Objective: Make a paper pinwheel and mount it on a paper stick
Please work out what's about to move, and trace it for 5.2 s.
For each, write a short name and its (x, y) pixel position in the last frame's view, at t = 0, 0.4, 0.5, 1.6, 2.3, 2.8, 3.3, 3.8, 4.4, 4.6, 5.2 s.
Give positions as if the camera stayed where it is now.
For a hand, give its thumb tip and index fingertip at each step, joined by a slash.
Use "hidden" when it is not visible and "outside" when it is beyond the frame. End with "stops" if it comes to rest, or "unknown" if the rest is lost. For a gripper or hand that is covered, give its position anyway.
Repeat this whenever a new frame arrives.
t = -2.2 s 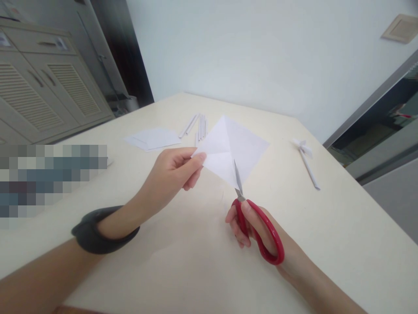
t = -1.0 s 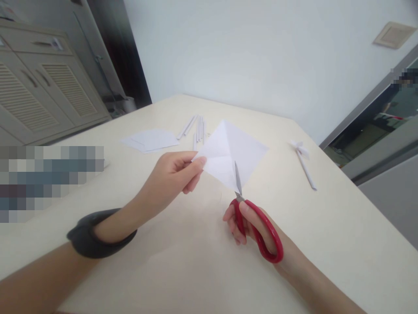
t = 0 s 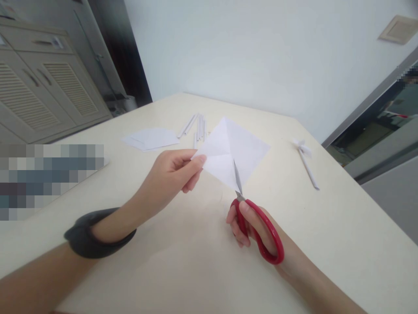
creased white paper square: (231, 154) (231, 153) (231, 153) (234, 156) (235, 158) (235, 159) (236, 162) (235, 161) (237, 165) stops
left hand: (205, 160)/(188, 187) (204, 159)/(188, 187) (204, 159)/(189, 187) (207, 162)/(191, 189) (209, 165)/(191, 192) (208, 165)/(191, 192) (209, 168)/(190, 194) (209, 168)/(191, 194) stops
right hand: (239, 204)/(234, 230) (236, 205)/(235, 230) (236, 205)/(236, 230) (241, 202)/(228, 224) (241, 202)/(230, 225) (241, 202)/(229, 224) (241, 201)/(230, 223) (239, 203)/(228, 225) (253, 201)/(231, 224) (246, 199)/(229, 224) (248, 203)/(234, 227)

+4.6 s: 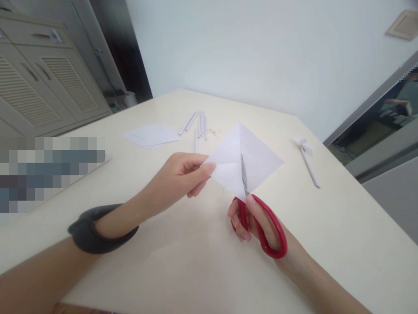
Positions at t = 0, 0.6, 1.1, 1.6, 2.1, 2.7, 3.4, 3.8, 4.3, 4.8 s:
left hand: (214, 166)/(195, 192) (214, 165)/(194, 190) (214, 166)/(194, 190) (214, 166)/(194, 192) (214, 176)/(198, 188) (214, 172)/(198, 185) (213, 167)/(201, 191) stops
right hand: (249, 196)/(231, 220) (251, 199)/(236, 223) (244, 200)/(235, 223) (245, 202)/(233, 219) (244, 197)/(236, 213) (242, 192)/(241, 212) (244, 198)/(233, 215) (244, 198)/(234, 217) (246, 197)/(237, 220) (243, 198)/(247, 222)

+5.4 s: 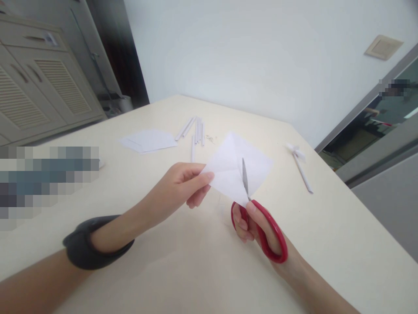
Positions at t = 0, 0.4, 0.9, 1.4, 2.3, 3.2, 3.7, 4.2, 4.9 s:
creased white paper square: (238, 168) (238, 169) (238, 169) (238, 168) (237, 168) (239, 166) (228, 157) (223, 177) (233, 190)
red-handled scissors: (251, 206) (251, 206) (251, 205) (251, 205) (251, 205) (250, 205) (242, 208) (265, 190) (275, 191)
left hand: (214, 175)/(197, 201) (215, 177)/(199, 200) (214, 176)/(198, 200) (213, 176)/(199, 199) (213, 176)/(199, 200) (213, 175)/(197, 200) (202, 160)/(194, 182) (196, 165)/(176, 174) (219, 179)/(218, 184)
right hand: (246, 205)/(252, 230) (246, 206)/(246, 229) (242, 205)/(241, 226) (243, 201)/(244, 226) (242, 203)/(243, 227) (240, 203)/(245, 229) (237, 206)/(242, 234) (255, 188)/(250, 206) (252, 196)/(261, 212)

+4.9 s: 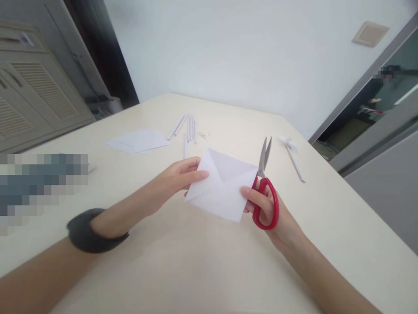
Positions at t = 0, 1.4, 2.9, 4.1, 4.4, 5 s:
creased white paper square: (222, 184) (229, 174) (211, 145) (216, 149) stops
red-handled scissors: (263, 181) (266, 182) (230, 210) stops
left hand: (208, 174)/(208, 179) (221, 193)/(210, 212) (203, 166)/(190, 194) (205, 171)/(198, 195) stops
right hand: (241, 188)/(251, 202) (248, 184)/(253, 202) (233, 200)/(215, 232) (240, 206)/(216, 228) (239, 204)/(214, 227) (241, 201)/(214, 228)

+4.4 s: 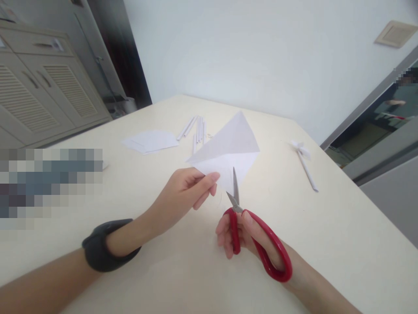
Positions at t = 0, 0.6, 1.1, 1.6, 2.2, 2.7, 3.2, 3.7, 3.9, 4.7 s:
right hand: (252, 213)/(224, 235) (254, 210)/(224, 236) (251, 209)/(223, 238) (244, 206)/(224, 239) (243, 209)/(225, 240) (241, 210)/(225, 241) (240, 210)/(226, 239) (239, 213)/(232, 244) (238, 213)/(233, 245) (237, 212)/(236, 246)

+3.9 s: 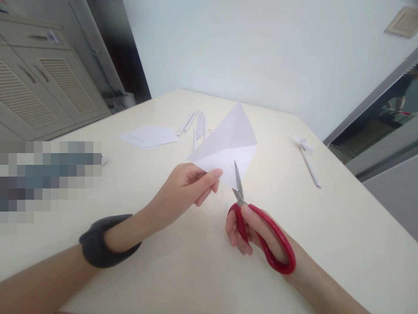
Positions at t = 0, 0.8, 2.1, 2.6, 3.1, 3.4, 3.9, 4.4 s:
creased white paper square: (229, 147) (228, 147) (230, 150) (229, 151) (230, 150) (230, 151) (229, 152) (235, 158)
left hand: (220, 172)/(209, 199) (221, 172)/(210, 198) (224, 175)/(208, 203) (223, 175)/(207, 204) (223, 175)/(209, 203) (224, 175)/(207, 204) (224, 174)/(208, 204) (227, 181)/(211, 209)
right hand: (241, 208)/(235, 240) (239, 207)/(239, 241) (247, 205)/(229, 233) (241, 205)/(230, 236) (241, 207)/(230, 239) (240, 206)/(231, 241) (238, 207)/(233, 237) (252, 203)/(229, 231)

